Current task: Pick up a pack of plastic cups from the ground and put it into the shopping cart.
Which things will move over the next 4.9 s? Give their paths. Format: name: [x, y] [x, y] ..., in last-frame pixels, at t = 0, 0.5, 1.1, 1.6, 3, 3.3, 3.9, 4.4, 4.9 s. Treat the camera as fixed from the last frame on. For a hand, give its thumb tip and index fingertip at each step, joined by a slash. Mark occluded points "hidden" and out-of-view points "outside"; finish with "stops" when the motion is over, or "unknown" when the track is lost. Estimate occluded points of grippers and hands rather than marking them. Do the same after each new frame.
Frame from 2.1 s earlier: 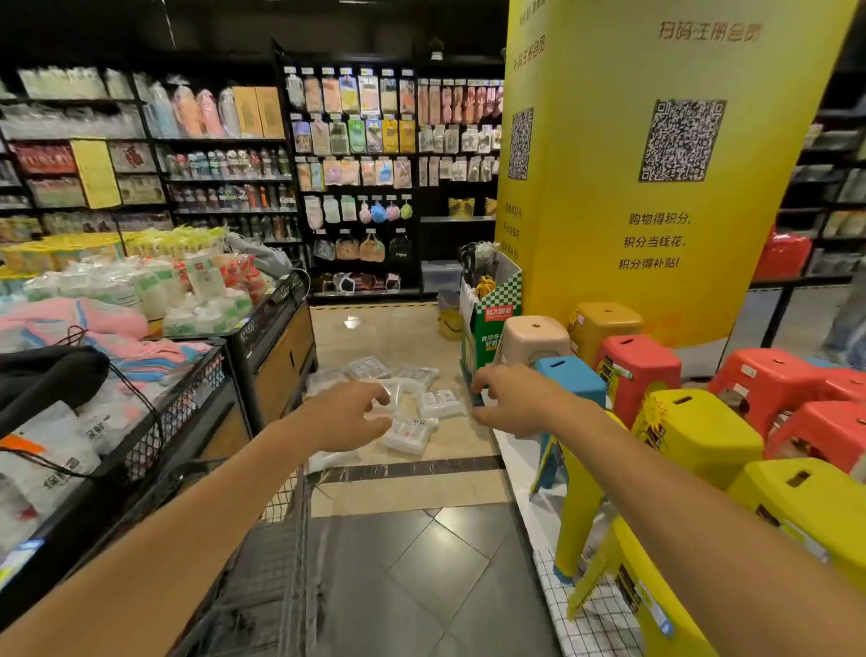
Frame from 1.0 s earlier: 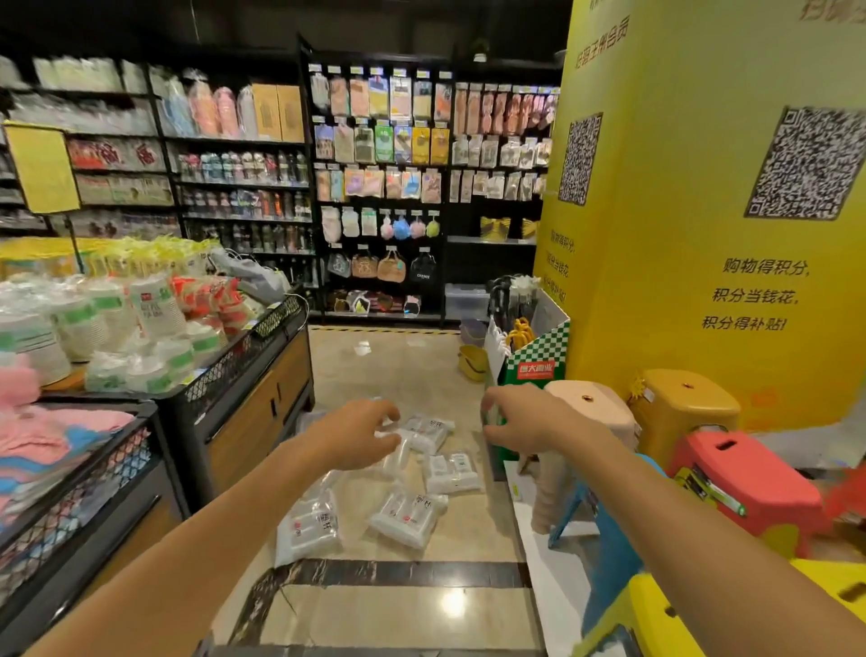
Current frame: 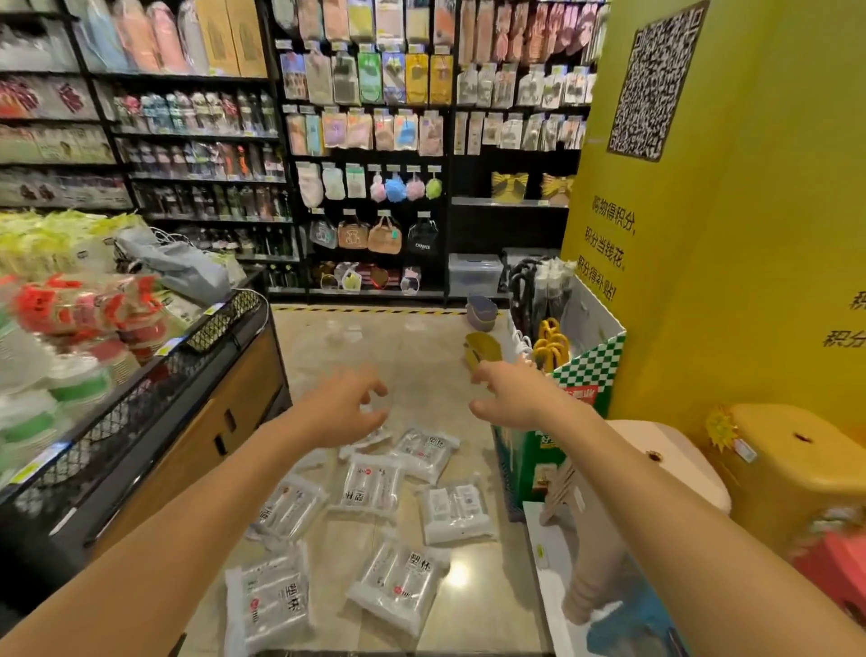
clear pack of plastic cups: [399, 582] [399, 582] [399, 582] [398, 579] [234, 249] [125, 279] outside hidden hidden
left hand: [391, 409]/[388, 390] [374, 391]/[377, 384] [367, 469]/[370, 460] [367, 566]/[371, 546] [194, 247]/[176, 230] [90, 285]/[57, 265] outside unknown
right hand: [467, 402]/[471, 376] [430, 389]/[435, 381] [413, 484]/[424, 478] [407, 583]/[419, 563] [262, 231]/[258, 217] [170, 248]/[155, 235] outside unknown

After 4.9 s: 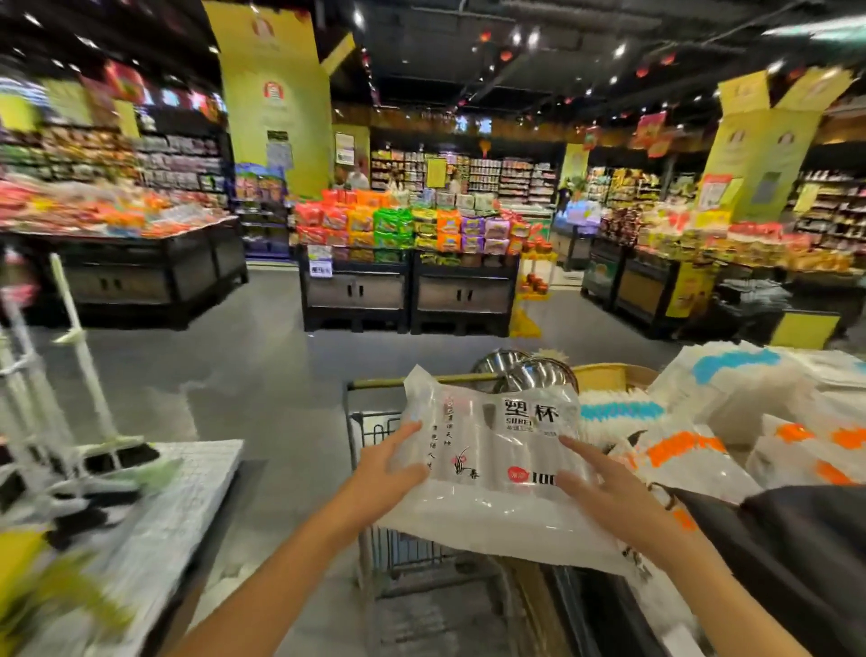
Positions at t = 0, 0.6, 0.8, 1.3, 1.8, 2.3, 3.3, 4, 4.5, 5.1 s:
clear pack of plastic cups: [492, 467] [465, 483] [468, 545] outside outside [439, 595] stops
left hand: [427, 467]/[423, 421] [408, 482]/[400, 446] [417, 534]/[414, 492] [422, 617]/[412, 574] [426, 591]/[419, 562] [423, 409]/[424, 403] [646, 447]/[649, 431] unknown
right hand: [556, 472]/[557, 435] [494, 470]/[492, 440] [499, 516]/[493, 482] [491, 607]/[476, 566] [481, 585]/[476, 565] [461, 417]/[463, 406] [730, 488]/[736, 468] unknown

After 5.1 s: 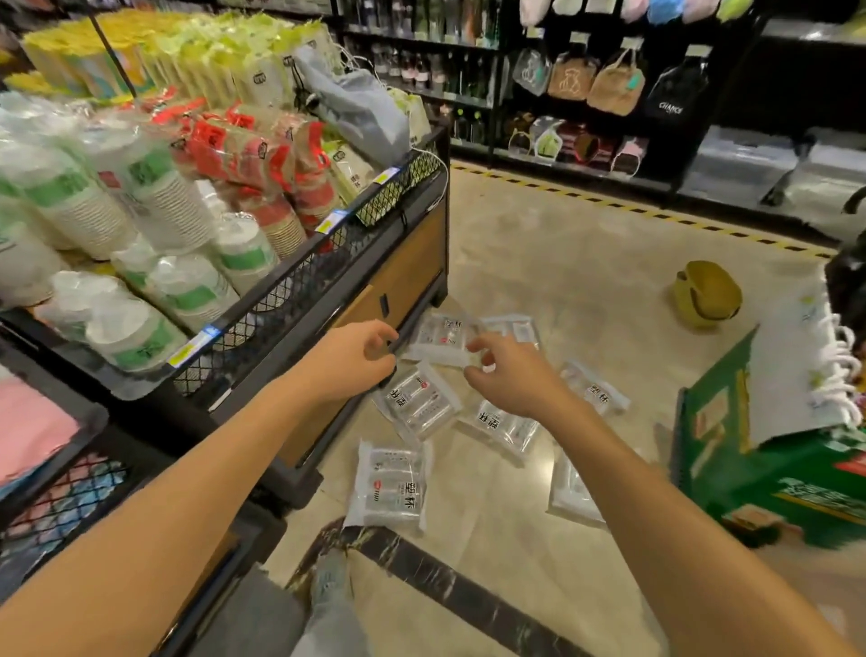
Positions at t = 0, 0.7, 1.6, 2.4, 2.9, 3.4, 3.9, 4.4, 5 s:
clear pack of plastic cups: [390, 485] [390, 485] [403, 467] [555, 257] [756, 265] outside hidden hidden hidden
left hand: [397, 353]/[399, 331] [401, 384]/[413, 374] [393, 441]/[408, 427] [524, 220]/[537, 193] [747, 172]/[836, 145] unknown
right hand: [466, 365]/[467, 344] [411, 440]/[423, 447] [406, 481]/[430, 480] [628, 281]/[675, 267] outside unknown

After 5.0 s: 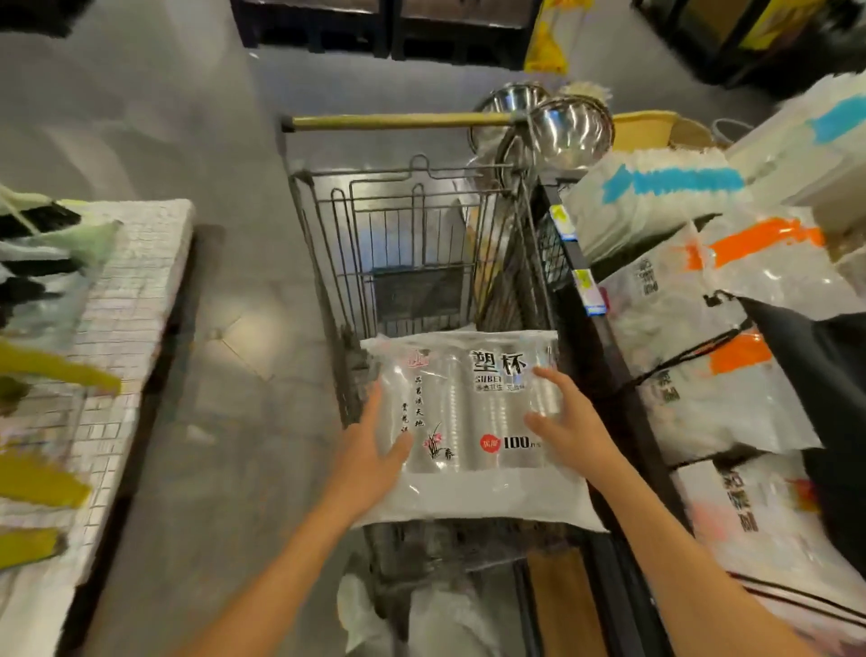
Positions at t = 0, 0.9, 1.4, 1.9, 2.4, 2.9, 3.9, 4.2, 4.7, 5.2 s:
clear pack of plastic cups: [470, 427] [447, 449] [446, 403] [446, 403] hidden hidden hidden hidden hidden hidden
left hand: [415, 433]/[384, 380] [424, 493]/[401, 458] [421, 380]/[410, 359] [333, 175]/[305, 148] unknown
right hand: [523, 417]/[531, 371] [485, 469]/[486, 441] [473, 381]/[469, 356] [413, 160]/[397, 133] outside unknown

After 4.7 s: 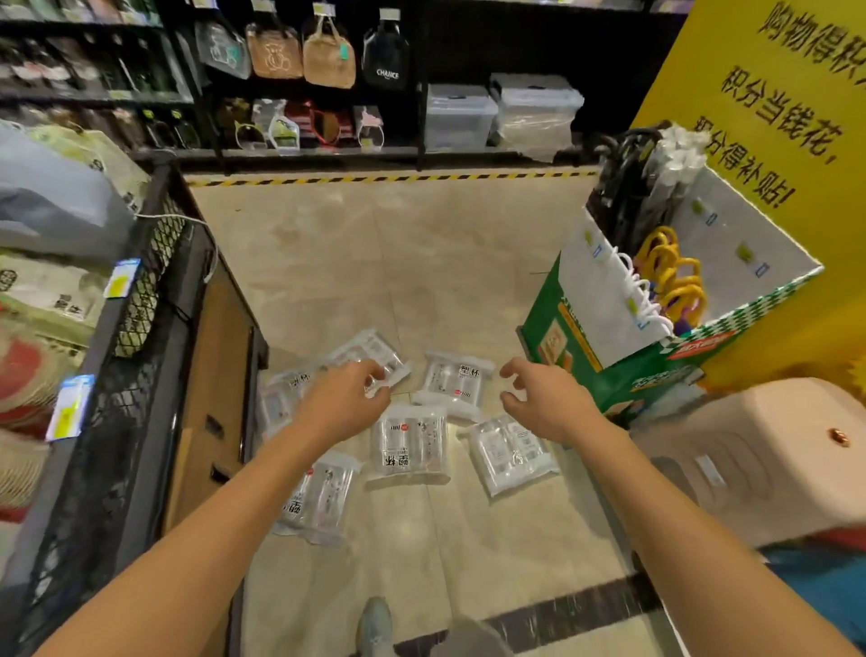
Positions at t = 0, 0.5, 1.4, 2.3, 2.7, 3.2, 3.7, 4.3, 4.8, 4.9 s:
clear pack of plastic cups: [409, 443] [409, 443] [410, 435] [345, 115] [246, 76] [13, 207] hidden hidden hidden hidden
left hand: [386, 383]/[384, 372] [397, 378]/[392, 362] [390, 434]/[381, 414] [291, 73]/[268, 42] [165, 25]/outside outside unknown
right hand: [499, 390]/[499, 370] [466, 383]/[465, 370] [430, 435]/[432, 415] [400, 76]/[402, 49] [300, 2]/outside [46, 66]/outside unknown

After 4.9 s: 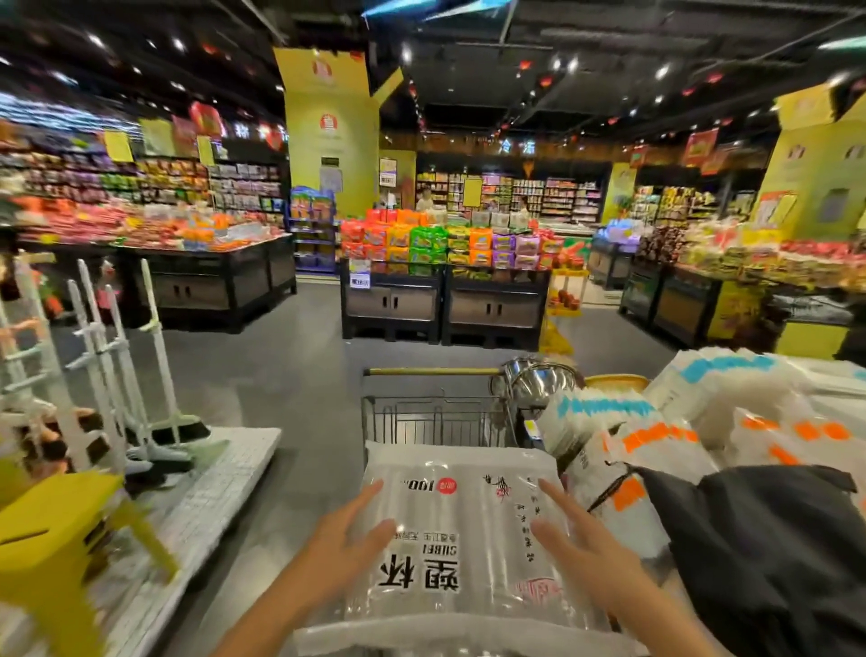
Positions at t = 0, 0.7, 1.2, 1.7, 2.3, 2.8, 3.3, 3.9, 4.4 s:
clear pack of plastic cups: [460, 549] [438, 458] [450, 521] [448, 555] [449, 486] hidden hidden hidden hidden
left hand: [396, 517]/[386, 476] [402, 447]/[394, 426] [421, 513]/[412, 496] [423, 542]/[413, 529] [387, 420]/[382, 418] [43, 550]/[23, 540] unknown
right hand: [531, 517]/[537, 477] [480, 448]/[487, 427] [479, 503]/[483, 487] [474, 533]/[473, 517] [434, 413]/[431, 413] [183, 477]/[176, 468] unknown

